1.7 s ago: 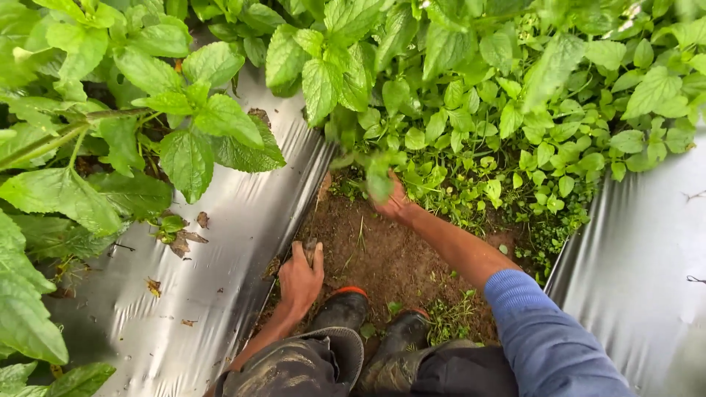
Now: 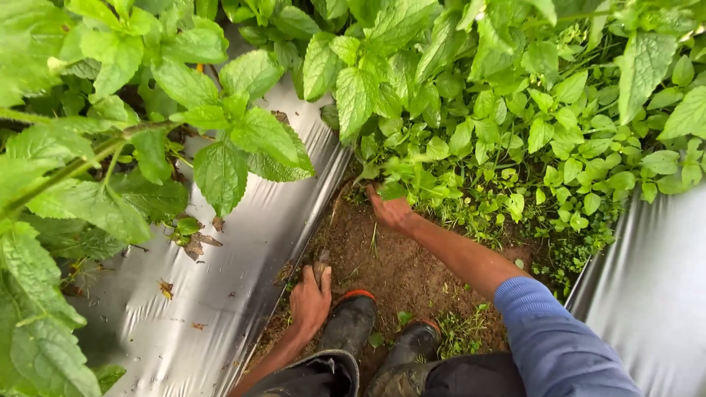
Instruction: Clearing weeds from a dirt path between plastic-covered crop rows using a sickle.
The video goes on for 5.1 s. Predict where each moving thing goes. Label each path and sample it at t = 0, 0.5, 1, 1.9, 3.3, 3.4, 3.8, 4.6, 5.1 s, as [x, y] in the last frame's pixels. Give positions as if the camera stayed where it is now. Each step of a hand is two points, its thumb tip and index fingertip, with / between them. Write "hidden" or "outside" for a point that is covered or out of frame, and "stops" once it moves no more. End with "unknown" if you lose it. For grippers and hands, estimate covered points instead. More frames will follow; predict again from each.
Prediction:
curved sickle with wooden handle: [322, 254] [322, 252] [312, 243] [320, 231] [304, 209] [310, 212] [333, 244] [353, 250] [369, 223]
left hand: [325, 270]/[321, 270] [325, 269]/[313, 264] [320, 266]/[320, 271] [327, 253]/[324, 260] [320, 232]/[313, 250] [325, 235]/[318, 252] [343, 264]/[328, 284] [353, 267]/[344, 280] [372, 243]/[359, 241]
right hand: [395, 193]/[386, 184] [385, 215]/[379, 207] [396, 180]/[380, 181] [427, 216]/[428, 215] [406, 217]/[400, 206] [412, 213]/[410, 209] [421, 256]/[431, 246] [430, 215]/[439, 223] [434, 211]/[439, 221]

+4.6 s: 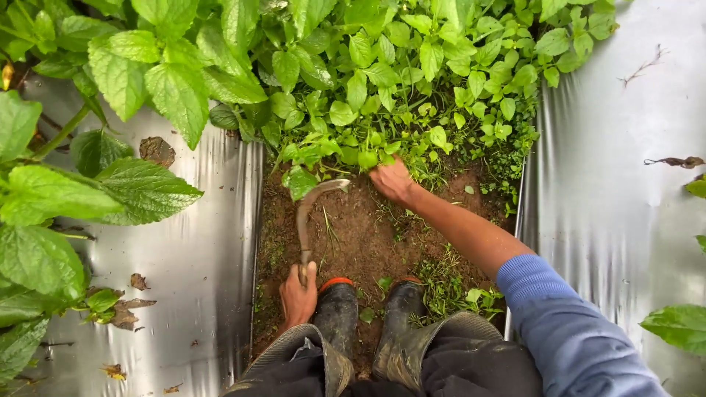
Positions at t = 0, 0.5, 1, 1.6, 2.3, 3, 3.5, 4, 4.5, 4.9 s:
curved sickle with wooden handle: [304, 245] [311, 212] [306, 199] [295, 203] [326, 206] [329, 185] [338, 192] [337, 203] [337, 192] [329, 198]
left hand: [310, 262]/[307, 278] [320, 230]/[310, 233] [313, 211]/[310, 221] [306, 220]/[305, 232] [336, 224]/[324, 229] [335, 203]/[325, 207] [349, 212]/[336, 215] [345, 222]/[333, 226] [343, 212]/[331, 213] [333, 217]/[325, 220]
right hand: [371, 180]/[383, 184] [371, 175]/[381, 182] [379, 207]/[381, 203] [386, 169]/[389, 168] [386, 170]/[389, 167] [393, 167]/[394, 163] [394, 163]/[393, 159] [396, 171]/[395, 170] [394, 191]/[396, 199] [393, 221]/[398, 218]

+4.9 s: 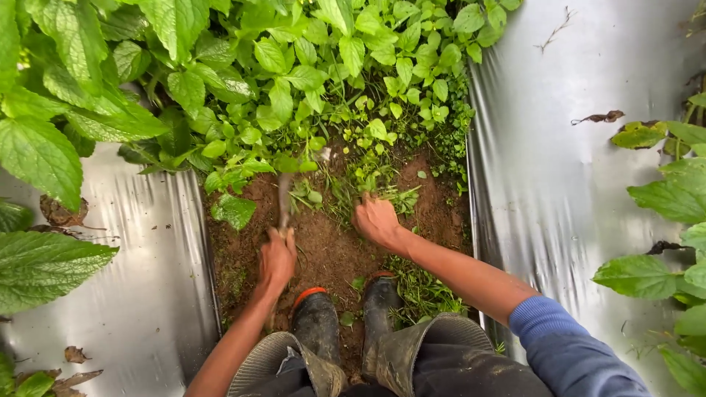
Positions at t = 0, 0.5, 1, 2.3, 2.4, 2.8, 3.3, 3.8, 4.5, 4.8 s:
curved sickle with wooden handle: [285, 214] [270, 222] [267, 216] [266, 219] [273, 221] [296, 226] [276, 224] [271, 248] [281, 249] [266, 230]
left hand: [292, 232]/[285, 237] [283, 241]/[278, 248] [284, 238]/[276, 246] [283, 239]/[274, 244] [290, 239]/[282, 245] [304, 248]/[300, 249] [285, 250]/[273, 246] [280, 271]/[267, 273] [293, 263]/[278, 264] [284, 253]/[274, 259]
right hand: [357, 221]/[361, 217] [350, 204]/[345, 199] [357, 216]/[351, 206] [363, 219]/[351, 199] [363, 219]/[350, 199] [359, 222]/[350, 203] [327, 225]/[314, 195] [348, 234]/[349, 214] [352, 233]/[347, 214] [355, 231]/[352, 218]

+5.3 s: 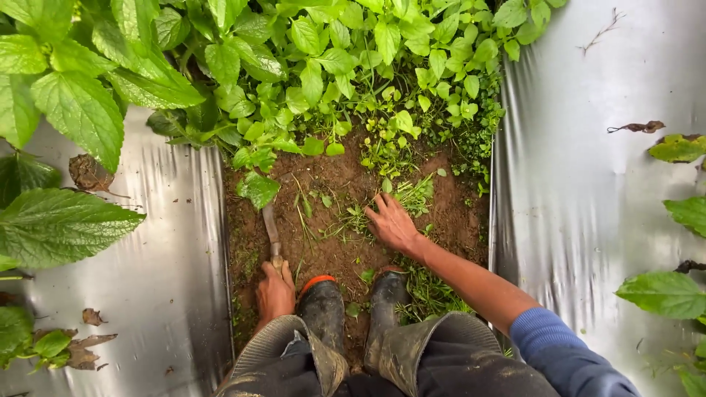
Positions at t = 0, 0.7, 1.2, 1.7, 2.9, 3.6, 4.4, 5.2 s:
curved sickle with wooden handle: [274, 240] [294, 233] [270, 226] [269, 226] [312, 232] [278, 223] [303, 203] [332, 197]
left hand: [286, 261]/[270, 263] [295, 258]/[281, 255] [280, 248]/[270, 251] [281, 248]/[272, 252] [313, 259]/[306, 260] [290, 250]/[286, 256] [310, 232]/[299, 231] [337, 224]/[321, 222]
right hand: [371, 222]/[368, 211] [342, 225]/[327, 215] [312, 191]/[303, 184] [322, 183]/[321, 185] [354, 180]/[356, 166] [347, 209]/[343, 192] [380, 169]/[380, 158] [386, 175]/[384, 173]

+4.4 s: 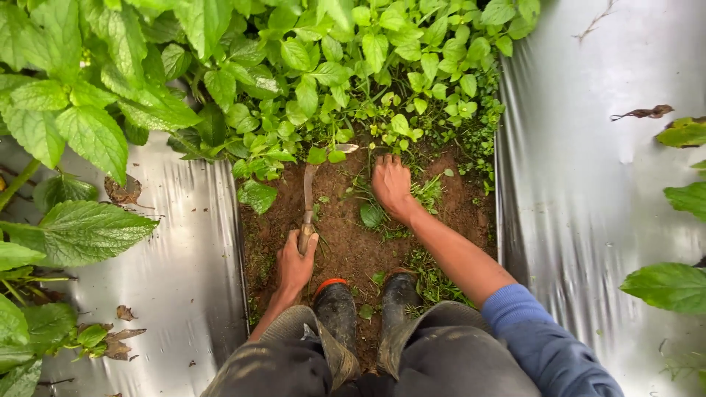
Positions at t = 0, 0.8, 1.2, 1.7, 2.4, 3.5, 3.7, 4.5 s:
curved sickle with wooden handle: [308, 211] [337, 204] [336, 201] [334, 193] [343, 196] [356, 204] [366, 191] [362, 197]
left hand: [314, 238]/[306, 238] [342, 230]/[328, 228] [341, 228]/[325, 222] [338, 220]/[324, 217] [347, 225]/[336, 225] [358, 232]/[343, 227] [367, 218]/[357, 217] [359, 224]/[352, 226]
right hand: [381, 175]/[381, 165] [388, 180]/[387, 178] [386, 189]/[384, 182] [403, 197]/[397, 192] [385, 226]/[393, 195] [399, 231]/[395, 203] [399, 230]/[395, 202] [397, 236]/[393, 210]

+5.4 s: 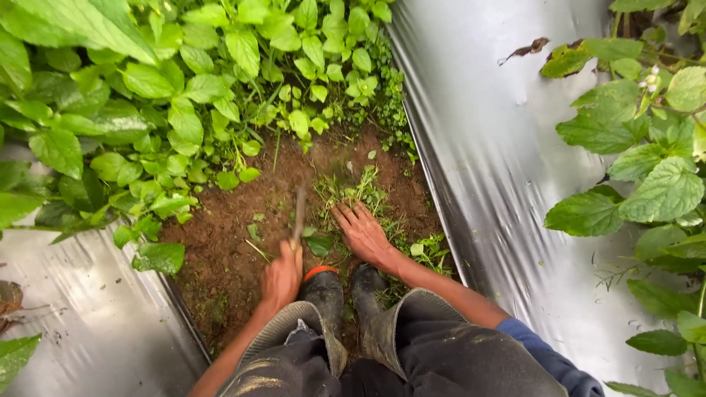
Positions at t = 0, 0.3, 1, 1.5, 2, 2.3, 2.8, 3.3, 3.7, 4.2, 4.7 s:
curved sickle with wooden handle: [298, 224] [284, 204] [271, 223] [284, 216] [291, 205] [292, 224] [295, 210] [286, 209] [283, 218] [276, 232] [276, 214]
bunch of cut green weeds: [356, 194] [356, 194] [364, 190] [389, 213] stops
left hand: [300, 244]/[286, 240] [294, 231]/[283, 232] [282, 252]/[272, 249] [293, 243]/[282, 249] [300, 233]/[284, 235] [301, 253]/[288, 256] [302, 237]/[292, 243] [295, 240]/[281, 241] [292, 247]/[282, 253] [286, 256]/[274, 261] [289, 244]/[277, 250]
right hand: [345, 231]/[332, 208] [344, 232]/[332, 207] [329, 220]/[313, 184] [349, 249]/[346, 221] stops

